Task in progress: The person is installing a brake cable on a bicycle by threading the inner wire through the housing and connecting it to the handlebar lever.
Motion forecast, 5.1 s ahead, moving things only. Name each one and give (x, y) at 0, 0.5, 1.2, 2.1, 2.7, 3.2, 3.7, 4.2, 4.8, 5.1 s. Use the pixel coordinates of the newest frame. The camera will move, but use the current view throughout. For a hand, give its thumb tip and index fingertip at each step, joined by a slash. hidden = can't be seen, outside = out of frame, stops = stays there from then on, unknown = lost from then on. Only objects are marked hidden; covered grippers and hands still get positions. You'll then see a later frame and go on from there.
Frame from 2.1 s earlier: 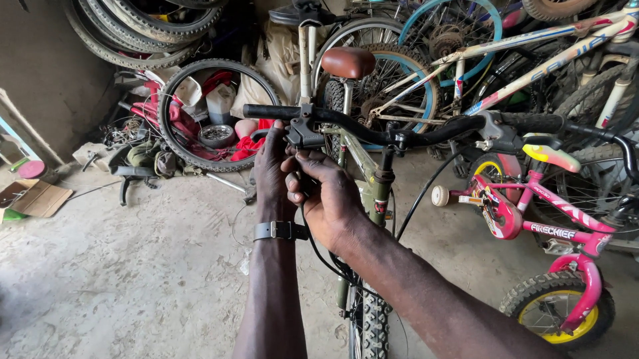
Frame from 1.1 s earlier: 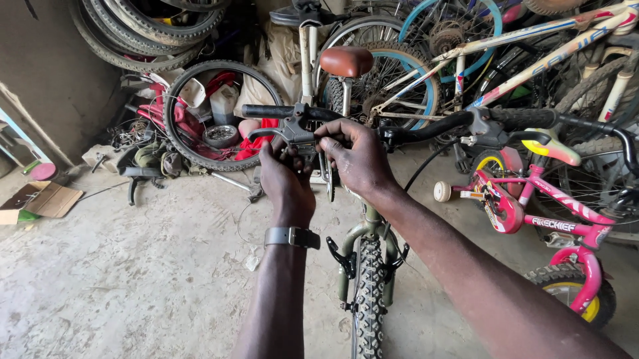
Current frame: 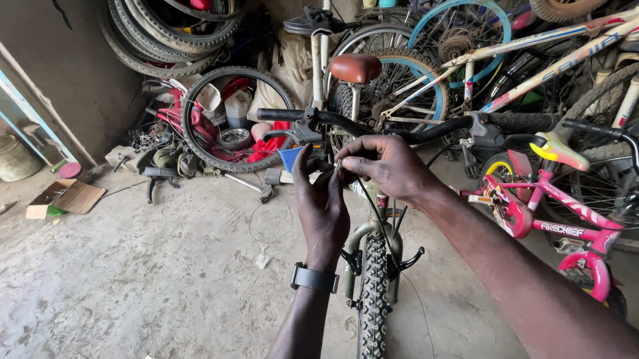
small silver barrel adjuster: (337, 165) (339, 159) (336, 138) (330, 145) (327, 143) (326, 145) (328, 145) (327, 147) stops
left hand: (336, 173)/(306, 147) (343, 165)/(312, 150) (343, 161)/(327, 151) (349, 161)/(335, 153) (351, 164)/(341, 158) (344, 157)/(336, 157) (343, 158)/(311, 148) (343, 159)/(316, 147) (334, 156)/(314, 147) (336, 156)/(315, 147)
right hand: (344, 163)/(338, 157) (347, 156)/(341, 149) (341, 137)/(342, 133) (333, 142)/(331, 134) (331, 143)/(329, 136) (334, 148)/(330, 138) (338, 149)/(331, 141) stops

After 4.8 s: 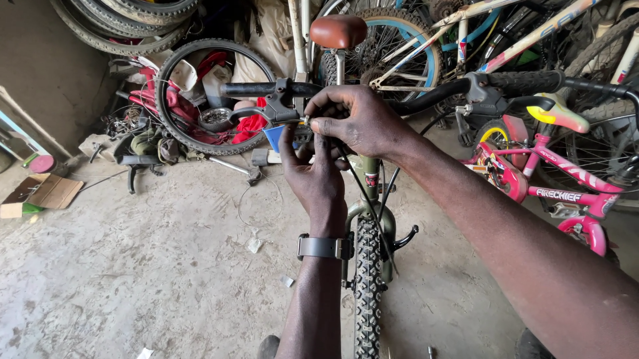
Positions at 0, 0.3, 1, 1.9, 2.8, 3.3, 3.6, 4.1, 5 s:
left hand: (315, 132)/(292, 123) (317, 132)/(293, 123) (338, 134)/(321, 127) (313, 129)/(308, 129) (292, 122)/(299, 124) (296, 127)/(291, 120) (293, 128)/(292, 120) (295, 130)/(294, 120) (300, 134)/(291, 120)
right hand: (317, 126)/(309, 112) (320, 124)/(309, 114) (318, 117)/(307, 115) (317, 120)/(303, 112) (318, 120)/(312, 109) (313, 111)/(313, 113) (315, 100)/(316, 118) (315, 101)/(315, 114) (309, 103)/(309, 115)

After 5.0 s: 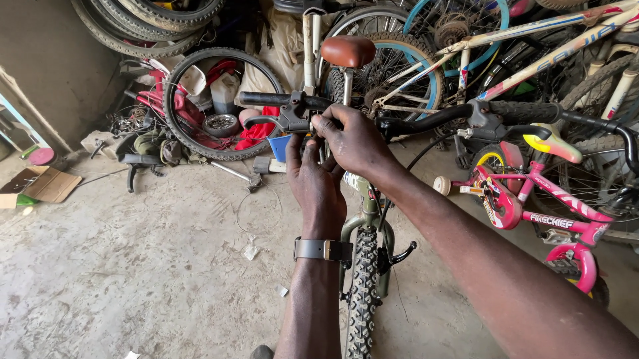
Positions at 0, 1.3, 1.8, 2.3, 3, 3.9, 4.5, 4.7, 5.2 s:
right hand: (320, 115)/(318, 126) (320, 117)/(318, 127) (318, 117)/(317, 127) (318, 118)/(317, 126) (321, 119)/(322, 135) (316, 118)/(321, 137) (323, 114)/(328, 141) (321, 113)/(326, 142) (317, 115)/(321, 137)

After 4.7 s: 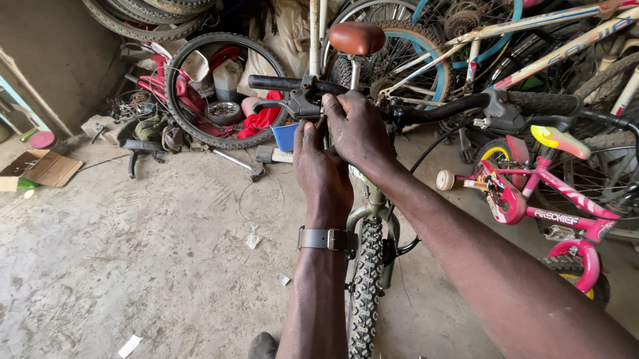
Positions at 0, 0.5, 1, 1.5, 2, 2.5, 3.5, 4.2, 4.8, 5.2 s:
black brake cable with inner wire: hidden hidden (379, 180) (378, 177) (372, 196) (390, 234) (436, 281) (437, 248) (415, 177) (415, 177)
left hand: (307, 129)/(311, 122) (306, 122)/(312, 116) (308, 122)/(310, 116) (322, 120)/(313, 110) (345, 121)/(335, 107) (370, 164)/(376, 160) (450, 292)/(445, 267) (446, 250)/(395, 211) (413, 199)/(396, 164) (410, 185)/(391, 154)
right hand: (329, 98)/(333, 129) (324, 100)/(328, 124) (370, 122)/(349, 116) (419, 199)/(411, 187) (383, 225)/(371, 214) (401, 254)/(396, 248) outside outside/(508, 344) outside/(458, 337) outside/(459, 333)

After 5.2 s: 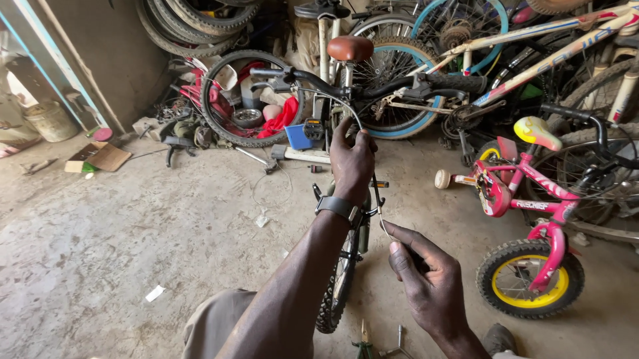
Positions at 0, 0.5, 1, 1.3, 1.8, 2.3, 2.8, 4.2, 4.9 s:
black brake cable with inner wire: (357, 120) (368, 142) (378, 137) (374, 137) (360, 142) (361, 142) (375, 149) (377, 216) (375, 226)
left hand: (361, 133)/(352, 114) (392, 220)/(396, 206) (386, 210)/(390, 205) (388, 211)/(393, 207) (372, 232)/(371, 224) (372, 224)/(376, 224) (393, 233)/(389, 227) (386, 243)/(387, 241) (381, 257)/(385, 256)
right hand: (392, 252)/(382, 228) (393, 248)/(385, 238) (390, 235)/(386, 243) (392, 237)/(383, 239) (377, 250)/(374, 247) (383, 248)/(381, 250) (388, 242)/(385, 242) (397, 270)/(397, 261) (377, 324)/(373, 320)

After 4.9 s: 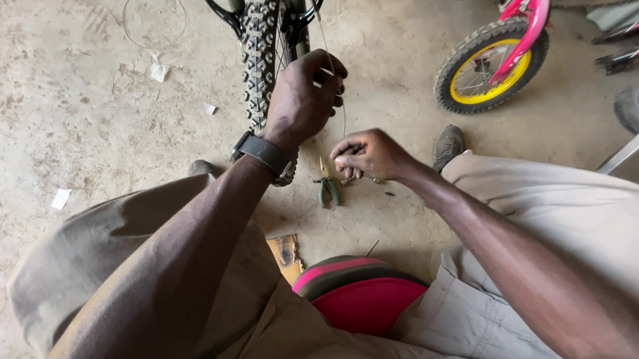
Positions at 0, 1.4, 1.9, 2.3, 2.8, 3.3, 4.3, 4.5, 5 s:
black brake cable with inner wire: (321, 30) (333, 29) (325, 36) (317, 49) (319, 42) outside outside outside outside
curved metal brake guide tube: hidden hidden hidden (337, 134) (367, 112) (376, 93) (378, 89) (402, 67) (404, 4)
left hand: (338, 80)/(342, 79) (347, 59)/(356, 62) (340, 63)/(347, 66) (330, 75)/(339, 79) (341, 93)/(347, 100) (364, 88)/(367, 78) (366, 86)/(369, 72) (368, 83)/(366, 68) (369, 33)/(359, 32)
right hand: (341, 165)/(336, 162) (330, 195)/(332, 191) (336, 194)/(346, 196) (341, 147)/(343, 144) (363, 123)/(366, 121) (384, 113)/(378, 105) (389, 101)/(382, 86) (400, 82)/(394, 73) (380, 10)/(369, 11)

